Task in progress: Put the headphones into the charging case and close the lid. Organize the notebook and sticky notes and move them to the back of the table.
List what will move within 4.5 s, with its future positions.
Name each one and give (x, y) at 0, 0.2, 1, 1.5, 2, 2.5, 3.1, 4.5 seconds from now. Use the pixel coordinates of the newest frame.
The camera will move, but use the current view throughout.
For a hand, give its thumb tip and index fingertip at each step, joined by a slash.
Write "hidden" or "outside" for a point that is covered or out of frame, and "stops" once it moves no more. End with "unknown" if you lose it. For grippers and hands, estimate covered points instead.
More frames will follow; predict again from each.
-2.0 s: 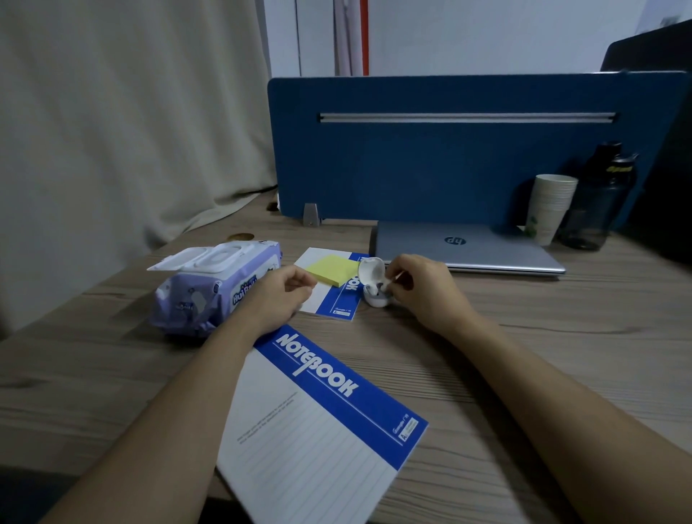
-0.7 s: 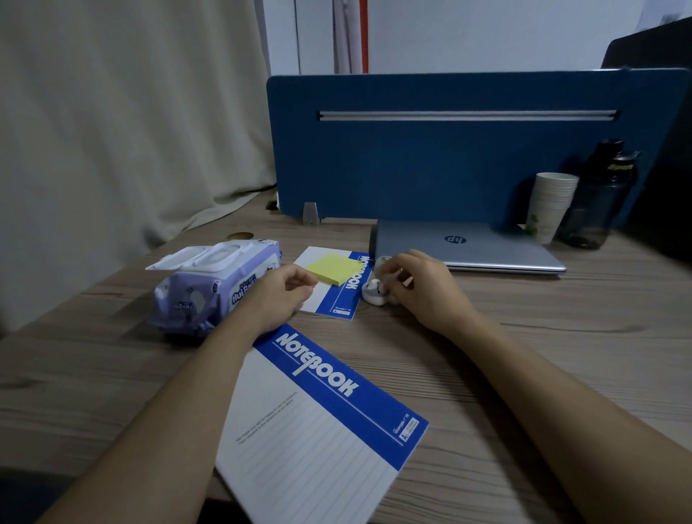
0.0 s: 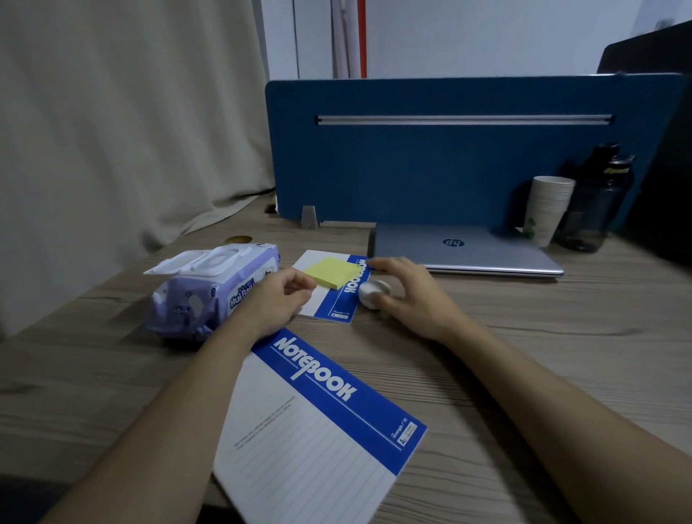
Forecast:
white earbud charging case: (374, 293) (377, 292) hidden hidden hidden (454, 280) stops
small blue and white notebook: (328, 287) (328, 287) (328, 287) (328, 287) (328, 287) (328, 287) (336, 296) (355, 287)
yellow sticky note pad: (332, 272) (332, 272) (332, 272) (332, 272) (332, 272) (332, 272) (337, 280) (359, 270)
left hand: (308, 289)/(315, 286) (312, 294)/(319, 285) (345, 295)/(333, 275) (354, 270)/(343, 254) (356, 273)/(342, 260) (364, 315)/(344, 293) (330, 291)/(307, 264) (320, 293)/(307, 258)
right hand: (371, 291)/(367, 263) (368, 297)/(366, 280) (429, 279)/(424, 276) (422, 271)/(422, 263) (423, 275)/(421, 265) (410, 307)/(405, 296) (365, 294)/(368, 281) (388, 283)/(387, 277)

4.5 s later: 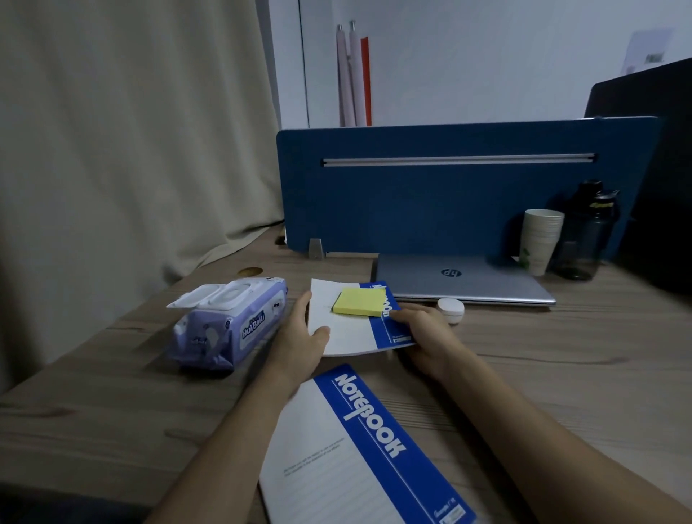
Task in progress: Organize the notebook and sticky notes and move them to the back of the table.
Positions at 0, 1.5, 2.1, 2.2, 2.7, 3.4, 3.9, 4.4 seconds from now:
small blue and white notebook: (356, 318) (342, 474) (348, 368) (347, 360) (346, 369) (333, 346) (334, 301) (341, 281)
large blue and white notebook: (348, 456) (357, 471) (351, 398) (353, 391) (349, 393) (333, 364) (335, 318) (340, 295)
yellow sticky note pad: (360, 301) (340, 436) (353, 350) (352, 342) (353, 350) (338, 331) (339, 289) (348, 271)
left hand: (324, 323)/(312, 291) (285, 470)/(283, 424) (331, 387)/(318, 341) (336, 382)/(323, 338) (335, 449)/(312, 374) (295, 378)/(299, 368) (293, 325)/(303, 330) (313, 300)/(316, 302)
right hand: (387, 313)/(386, 308) (417, 435)/(395, 431) (381, 377)/(385, 343) (381, 366)/(385, 335) (384, 447)/(394, 364) (371, 374)/(374, 365) (365, 317)/(372, 318) (361, 294)/(364, 293)

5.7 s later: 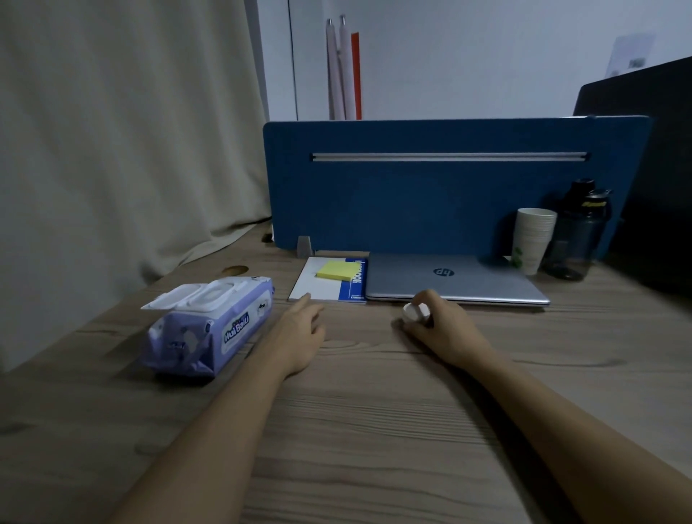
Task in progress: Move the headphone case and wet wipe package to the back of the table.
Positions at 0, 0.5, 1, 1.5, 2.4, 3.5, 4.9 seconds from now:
white earbud charging case: (416, 313) (356, 279) (341, 276) (344, 280) stops
purple wet wipe package: (210, 325) (210, 325) (210, 325) (210, 325) (210, 325) (224, 317) (291, 257)
left hand: (321, 322)/(324, 299) (321, 304)/(322, 286) (320, 304)/(322, 293) (322, 302)/(324, 291) (255, 373)/(263, 333) (222, 339)/(216, 298) (296, 269)/(289, 243)
right hand: (401, 321)/(415, 310) (356, 286)/(357, 273) (354, 279)/(346, 269) (348, 286)/(348, 275) (320, 375)/(321, 325) (289, 341)/(293, 307) (340, 279)/(347, 275)

